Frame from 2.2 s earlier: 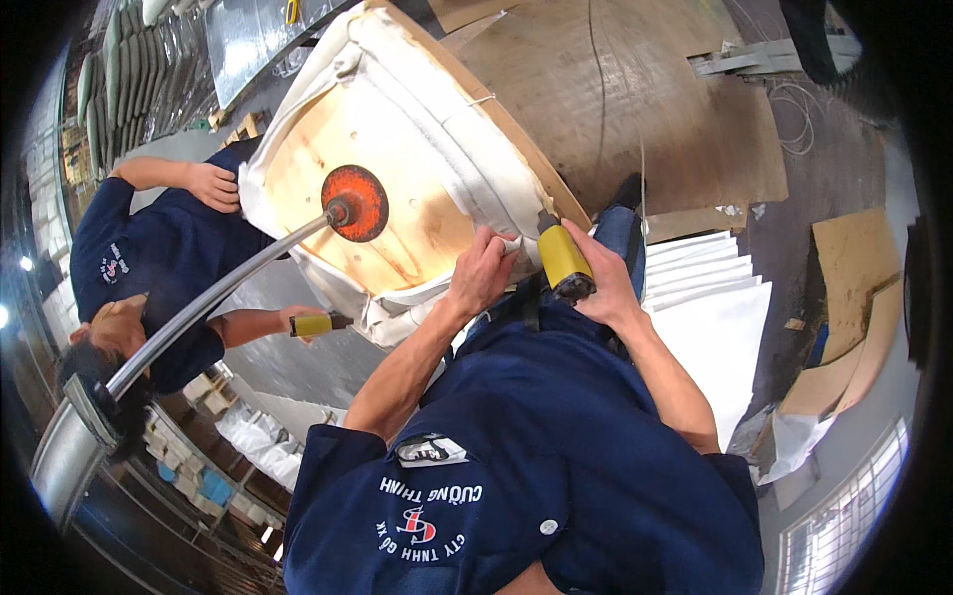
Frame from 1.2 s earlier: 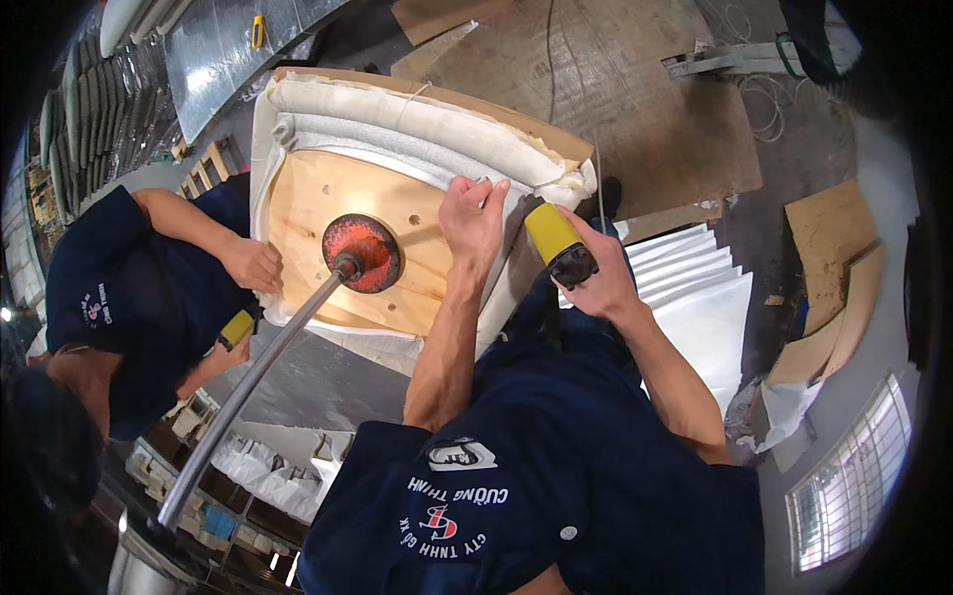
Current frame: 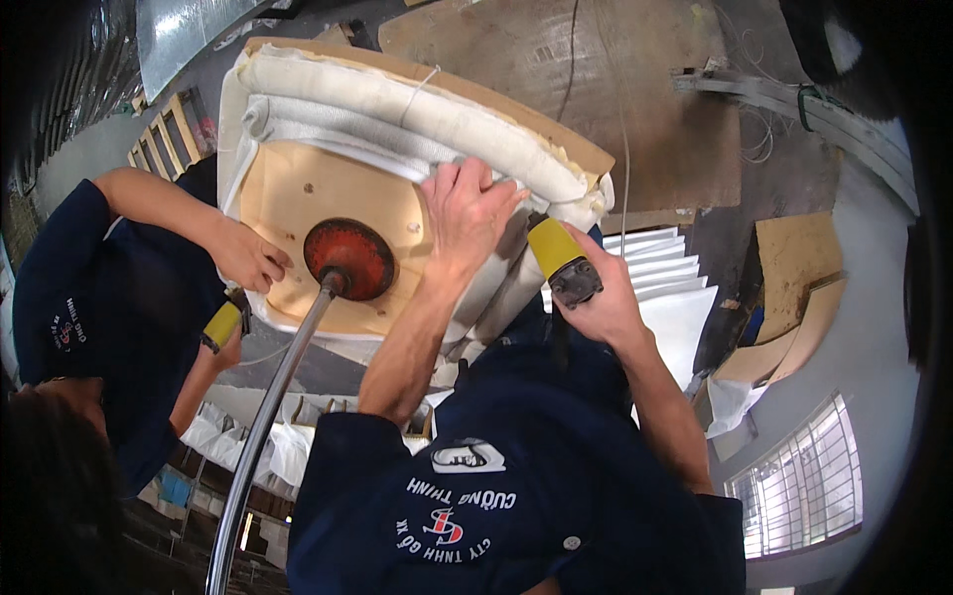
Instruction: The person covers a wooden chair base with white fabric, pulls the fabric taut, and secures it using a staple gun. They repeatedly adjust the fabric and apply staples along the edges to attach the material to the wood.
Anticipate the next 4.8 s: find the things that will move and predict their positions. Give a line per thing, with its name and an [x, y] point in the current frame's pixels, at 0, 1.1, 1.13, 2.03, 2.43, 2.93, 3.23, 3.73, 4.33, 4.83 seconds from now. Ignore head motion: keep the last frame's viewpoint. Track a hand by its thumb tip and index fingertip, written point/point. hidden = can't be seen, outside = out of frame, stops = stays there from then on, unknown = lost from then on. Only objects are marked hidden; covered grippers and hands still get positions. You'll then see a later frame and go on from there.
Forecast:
yellow and black staple gun: [561, 259] [532, 258] [529, 249] [567, 236] [565, 234] [567, 201] [557, 183] [528, 162] [518, 184] [505, 214]
left hand: [520, 198]/[511, 190] [527, 190]/[510, 183] [526, 191]/[509, 183] [509, 167]/[489, 158] [509, 165]/[489, 153] [508, 224]/[503, 187] [532, 246]/[520, 189] [534, 239]/[513, 180] [523, 249]/[496, 194] [512, 251]/[469, 199]
right hand: [553, 284]/[558, 222] [539, 283]/[538, 220] [540, 281]/[538, 219] [563, 264]/[559, 209] [562, 260]/[561, 213] [561, 230]/[557, 205] [551, 218]/[548, 205] [538, 202]/[539, 189] [533, 221]/[535, 211] [517, 247]/[523, 238]

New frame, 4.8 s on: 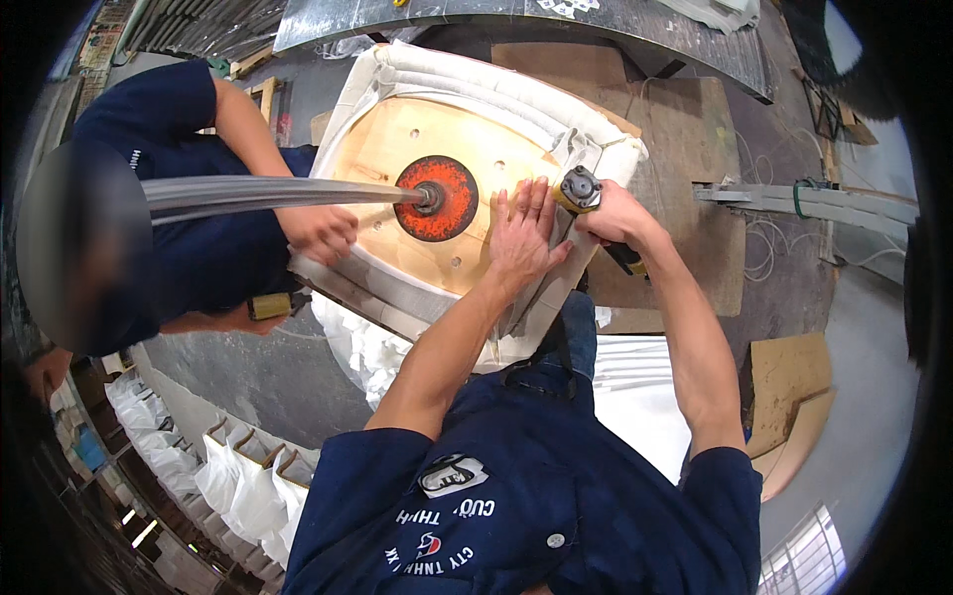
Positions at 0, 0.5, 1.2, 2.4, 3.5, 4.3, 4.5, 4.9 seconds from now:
yellow and black staple gun: [579, 192] [567, 223] [579, 247] [603, 218] [578, 211] [562, 239] [559, 251] [554, 274]
left hand: [568, 246]/[547, 189] [554, 268]/[531, 219] [537, 332]/[524, 315] [583, 298]/[570, 257] [569, 283]/[557, 231] [561, 287]/[537, 241] [558, 290]/[532, 246] [552, 300]/[523, 254]
right hand: [584, 219]/[587, 219] [566, 252]/[565, 236] [577, 272]/[568, 249] [600, 246]/[592, 237] [578, 240]/[577, 234] [568, 262]/[564, 251] [563, 275]/[557, 260] [553, 292]/[551, 276]

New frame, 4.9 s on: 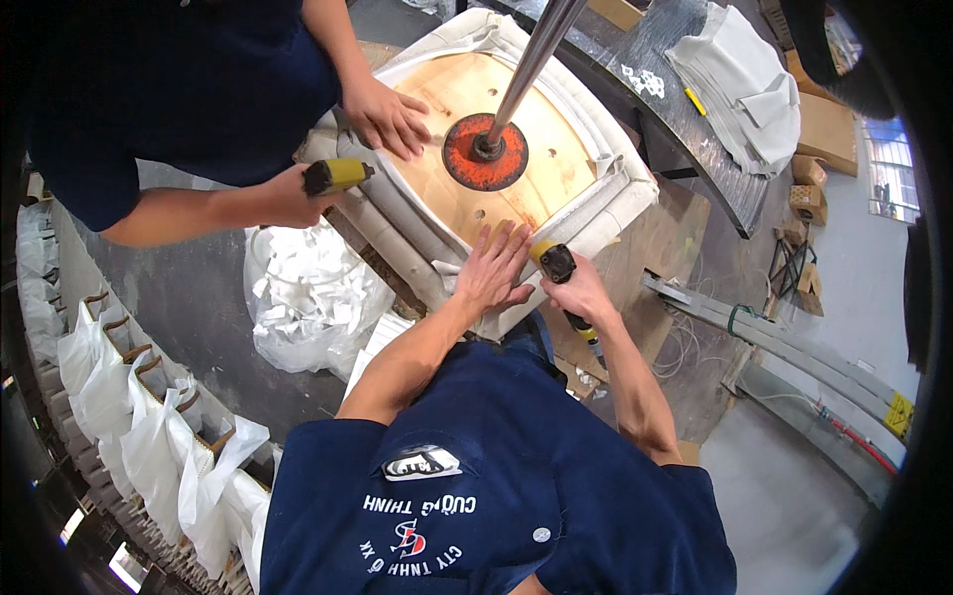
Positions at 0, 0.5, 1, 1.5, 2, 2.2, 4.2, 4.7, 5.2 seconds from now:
yellow and black staple gun: [554, 262] [553, 273] [545, 273] [536, 272] [528, 280] [536, 289] [684, 300] [711, 250] [734, 190]
left hand: [532, 286]/[527, 236] [516, 299]/[523, 252] [510, 318]/[521, 275] [504, 322]/[517, 285] [498, 324]/[509, 290] [497, 323]/[505, 292] unknown
right hand: [547, 276]/[549, 263] [543, 295]/[540, 272] [539, 297]/[534, 279] [530, 296]/[528, 279] [523, 302]/[518, 281] [532, 316]/[526, 283] [675, 302]/[683, 294] [709, 259]/[710, 244] [731, 201]/[733, 188]

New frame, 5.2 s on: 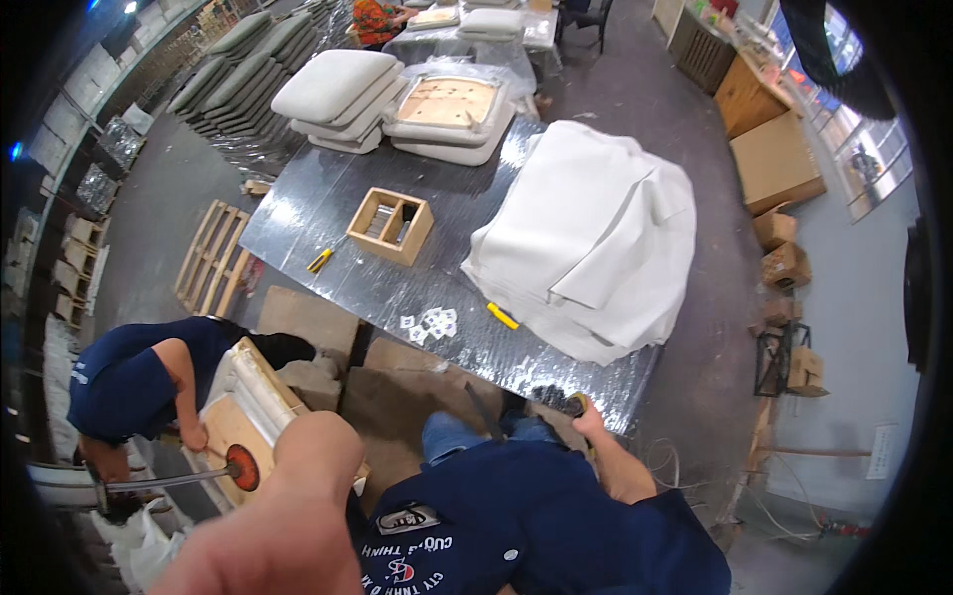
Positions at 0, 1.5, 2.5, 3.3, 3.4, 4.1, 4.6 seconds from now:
yellow and black staple gun: [573, 405] [557, 381] [559, 372] [557, 371] [557, 371] [557, 371] hidden
right hand: [572, 418]/[582, 395] [555, 392]/[562, 373] [552, 386]/[571, 360] [584, 310]/[592, 299] [595, 298]/[606, 293] [571, 303]/[571, 308] [529, 326]/[521, 328]

